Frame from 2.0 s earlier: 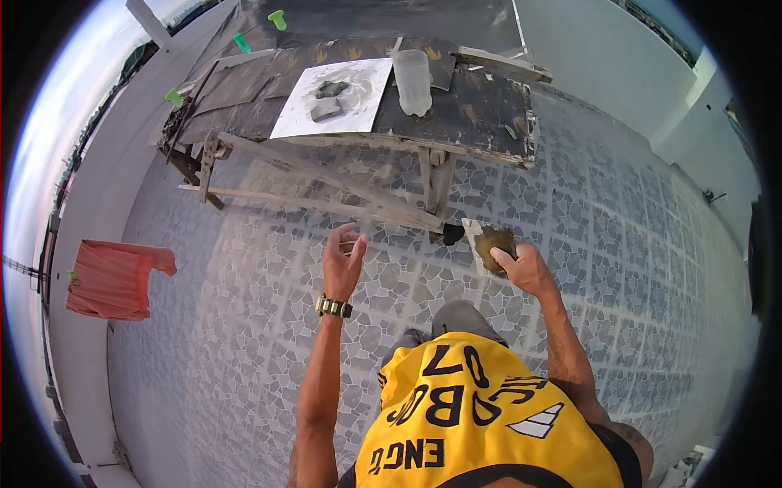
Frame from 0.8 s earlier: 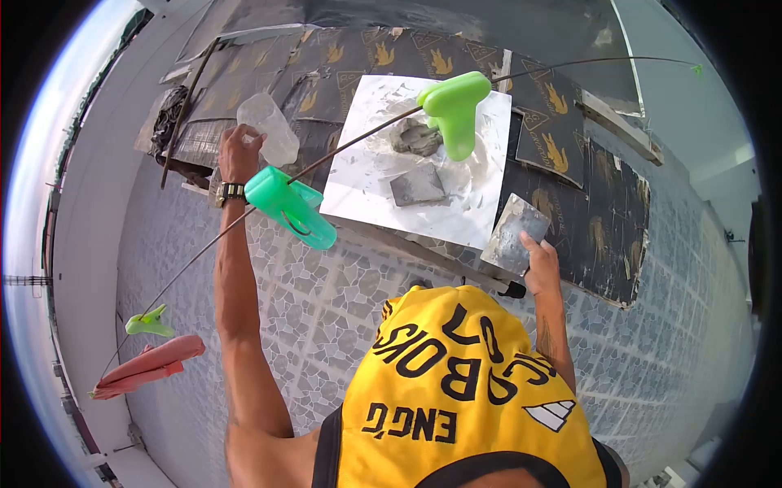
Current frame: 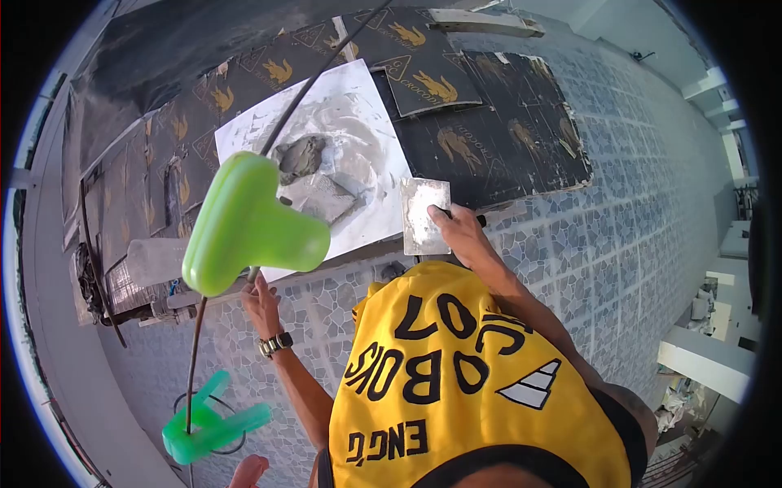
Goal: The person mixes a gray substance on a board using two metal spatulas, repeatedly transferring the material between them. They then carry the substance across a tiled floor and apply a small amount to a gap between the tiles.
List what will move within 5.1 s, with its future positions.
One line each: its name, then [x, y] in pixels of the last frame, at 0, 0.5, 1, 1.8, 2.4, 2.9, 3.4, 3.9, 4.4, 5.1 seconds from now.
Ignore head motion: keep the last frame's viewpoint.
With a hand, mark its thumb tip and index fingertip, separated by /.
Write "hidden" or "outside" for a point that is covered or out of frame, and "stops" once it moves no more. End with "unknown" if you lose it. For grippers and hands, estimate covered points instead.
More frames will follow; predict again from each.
white square mixing board: [318, 165] [317, 174] [313, 171] [325, 177] [484, 152] [523, 133] stops
wide metal spatula: [426, 216] [423, 216] [417, 214] [430, 234] [580, 216] [599, 196] [595, 195] [594, 153] [556, 132] [535, 111]
small gray-coated metal spatula: [325, 200] [325, 200] [325, 200] [325, 200] [325, 200] [325, 200] [325, 200] [510, 161] [447, 166] [452, 171]
lump of gray putty: [301, 157] [299, 156] [296, 155] [307, 165] [490, 138] [536, 119] [538, 120] [538, 120] [533, 118] [528, 120]
left hand: [254, 272]/[257, 282] [253, 265]/[259, 276] [240, 238]/[243, 264] [245, 246]/[254, 272] [413, 220]/[414, 256] [476, 167]/[463, 190] [524, 169]/[500, 168] [552, 184]/[536, 154] [511, 176]/[476, 162] [506, 179]/[473, 163]
right hand: [430, 209]/[430, 215] [426, 204]/[424, 208] [417, 201]/[426, 198] [435, 224]/[448, 227] [589, 210]/[583, 212] [605, 188]/[599, 189] [602, 187]/[596, 193] [605, 159]/[602, 153] [570, 149]/[563, 139] [553, 121]/[551, 120]

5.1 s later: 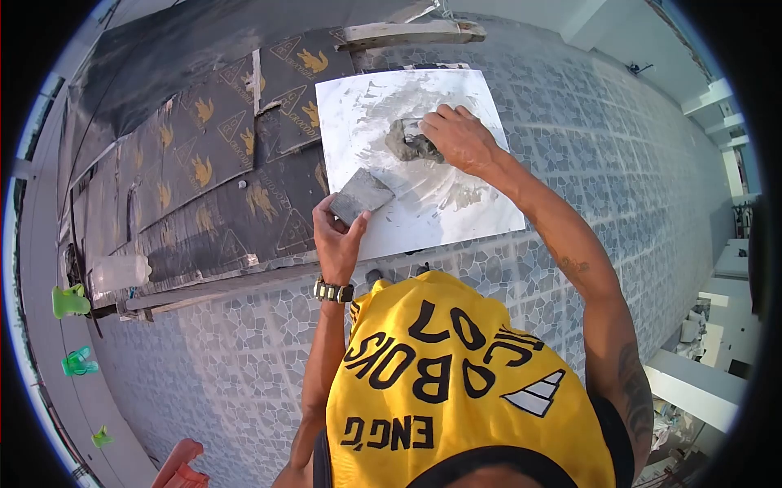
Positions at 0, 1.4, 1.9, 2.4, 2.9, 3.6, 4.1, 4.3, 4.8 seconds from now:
wide metal spatula: [418, 131] [420, 130] [487, 127] [433, 134] [455, 109] [430, 165] [429, 176] [439, 171] [424, 186]
small gray-coated metal spatula: [360, 198] [360, 197] [362, 199] [363, 198] [361, 199] [361, 198] [361, 197] [361, 195] [367, 175]
lump of gray putty: [412, 142] [416, 144] [419, 142] [412, 143] [417, 144] [416, 142] [419, 146] [417, 149] [431, 143]
left hand: [366, 213]/[335, 199] [365, 215]/[335, 201] [366, 216]/[336, 202] [367, 217]/[337, 202] [366, 216]/[337, 201] [365, 217]/[336, 201] [363, 214]/[336, 200] [361, 212]/[336, 199] [368, 169]/[358, 163]
right hand: [442, 139]/[440, 138] [448, 135]/[435, 134] [490, 126]/[485, 114] [441, 145]/[435, 137] [455, 104]/[450, 94] [452, 178]/[433, 165] [448, 192]/[433, 174] [464, 191]/[447, 172] [450, 206]/[436, 184]

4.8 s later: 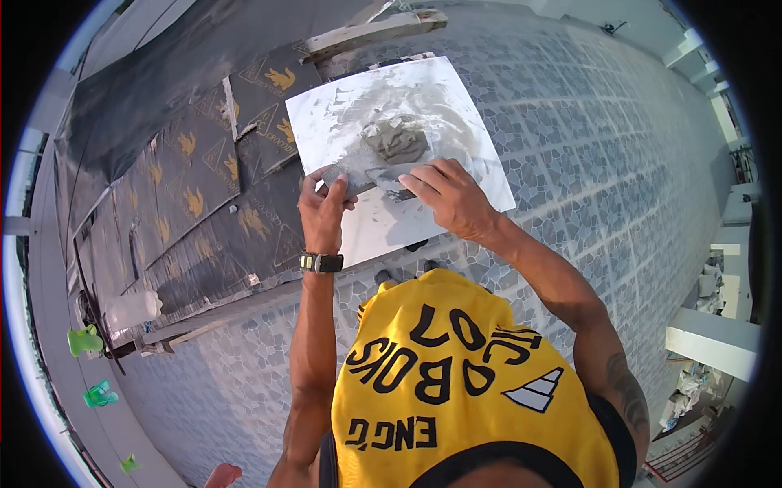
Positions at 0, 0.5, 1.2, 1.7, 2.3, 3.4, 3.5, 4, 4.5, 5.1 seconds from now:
wide metal spatula: [397, 182] [394, 163] [427, 152] [398, 156] [373, 141] [418, 138] [423, 133] [455, 170] [397, 143] [399, 177]
small gray-coated metal spatula: [345, 181] [340, 176] [333, 204] [334, 215] [328, 222] [330, 223] [331, 223] [329, 224] [329, 224] [322, 228]
lump of gray putty: [396, 139] [396, 139] [393, 145] [383, 143] [385, 157] [389, 148] [390, 148] [388, 148] [379, 148] [382, 146]
left hand: [342, 175]/[333, 171] [332, 174]/[326, 170] [321, 212]/[310, 206] [327, 223]/[319, 212] [324, 230]/[315, 221] [324, 232]/[317, 222] [325, 232]/[317, 221] [324, 233]/[315, 222] [324, 233]/[317, 223] [316, 240]/[309, 228]
right hand: [427, 197]/[408, 178] [428, 179]/[410, 162] [446, 164]/[439, 158] [424, 164]/[419, 160] [407, 140]/[388, 140] [422, 146]/[422, 142] [432, 140]/[428, 138] [466, 159]/[465, 163] [411, 148]/[415, 140] [417, 198]/[401, 176]

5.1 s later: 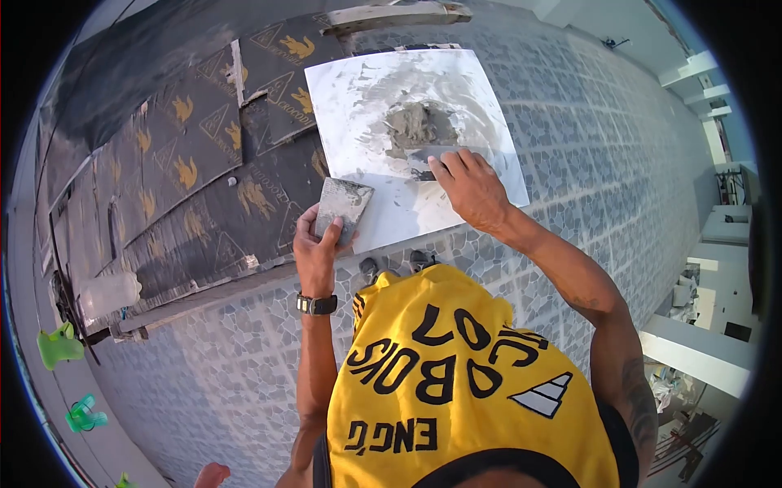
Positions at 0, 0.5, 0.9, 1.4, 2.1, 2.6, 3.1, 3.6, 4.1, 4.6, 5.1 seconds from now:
wide metal spatula: [434, 162] [437, 119] [425, 117] [427, 154] [491, 157] [424, 127] [473, 102] [411, 110] [428, 78] [410, 128] [464, 151]
small gray-coated metal spatula: [342, 209] [330, 207] [335, 214] [341, 204] [351, 197] [351, 204] [346, 210] [344, 216] [358, 223] [376, 258] [411, 215]
lump of gray putty: [415, 128] [414, 137] [413, 134] [418, 129] [422, 133] [413, 133] [419, 132] [418, 137] [415, 135] [424, 142] [439, 134]
left hand: [337, 220]/[326, 208] [326, 218]/[315, 204] [330, 226]/[318, 212] [337, 215]/[324, 202] [345, 207]/[333, 192] [344, 212]/[331, 197] [339, 222]/[327, 207] [338, 228]/[324, 215] [353, 239]/[335, 223] [377, 273]/[353, 260] [411, 229]/[401, 212]
right hand: [450, 186]/[436, 162] [442, 136]/[440, 126] [446, 132]/[443, 131] [452, 169]/[443, 153] [500, 148]/[506, 148] [447, 150]/[442, 143] [478, 92]/[476, 87] [438, 111]/[428, 104] [430, 68]/[419, 58] [435, 116]/[422, 115] [487, 166]/[475, 153]

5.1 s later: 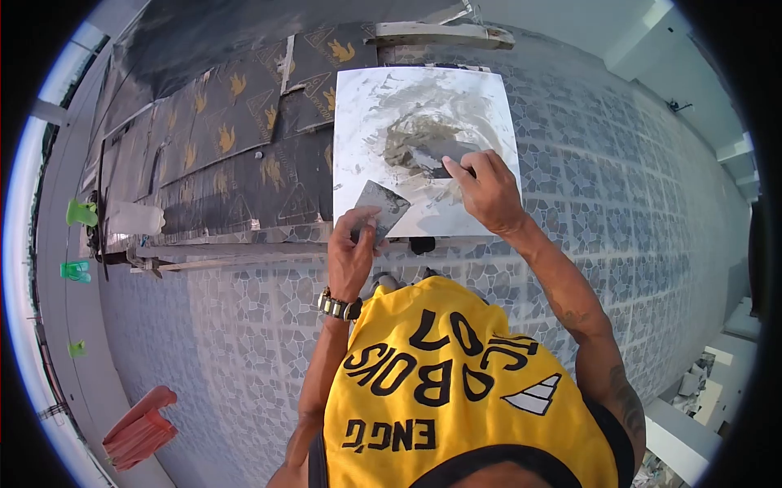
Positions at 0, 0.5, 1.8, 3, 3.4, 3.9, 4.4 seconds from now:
wide metal spatula: [440, 160] [397, 159] [374, 108] [364, 146] [372, 153] [434, 167] [390, 203]
small gray-coated metal spatula: [379, 211] [387, 201] [437, 178] [481, 172] [463, 182] [447, 212] [405, 213]
left hand: [374, 223]/[371, 207] [374, 178]/[389, 194] [359, 95]/[351, 81] [349, 136]/[334, 130] [346, 140]/[335, 139] [396, 182]/[402, 173] [381, 209]/[373, 192]
right hand: [463, 179]/[449, 163] [413, 197]/[410, 174] [452, 179]/[438, 179] [481, 190]/[485, 187] [468, 197]/[470, 180] [472, 191]/[453, 183] [433, 212]/[416, 203]

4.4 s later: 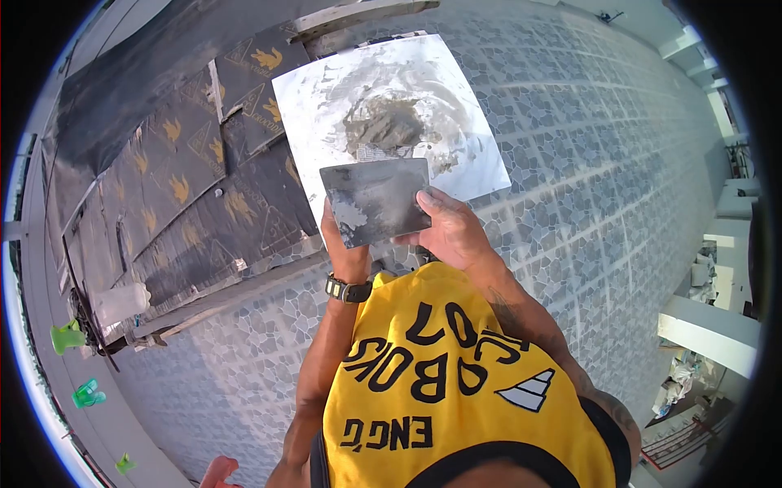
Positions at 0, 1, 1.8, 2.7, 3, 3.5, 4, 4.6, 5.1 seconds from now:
wide metal spatula: [376, 199] [463, 124] [426, 134] [382, 135] [433, 126] [412, 163] [427, 119] [380, 118] [404, 163]
small gray-coated metal spatula: [393, 203] [321, 229] [332, 218] [332, 221] [326, 217] [323, 206] [302, 220] [307, 217] [317, 208]
lump of gray putty: [385, 126] [385, 126] [378, 133] [372, 126] [384, 134] [382, 133] [379, 134] [373, 137] [381, 137]
left hand: [367, 206]/[352, 191] [310, 253]/[303, 246] [318, 242]/[310, 236] [319, 245]/[312, 237] [313, 241]/[305, 233] [307, 227]/[301, 219] [288, 241]/[282, 234] [293, 239]/[287, 231] [301, 228]/[296, 220]
right hand: [424, 194]/[403, 190] [457, 117]/[468, 106] [433, 153]/[415, 136] [397, 157]/[384, 151] [448, 132]/[440, 118] [422, 147]/[425, 156] [431, 107]/[438, 103] [401, 148]/[386, 137] [424, 182]/[406, 165]

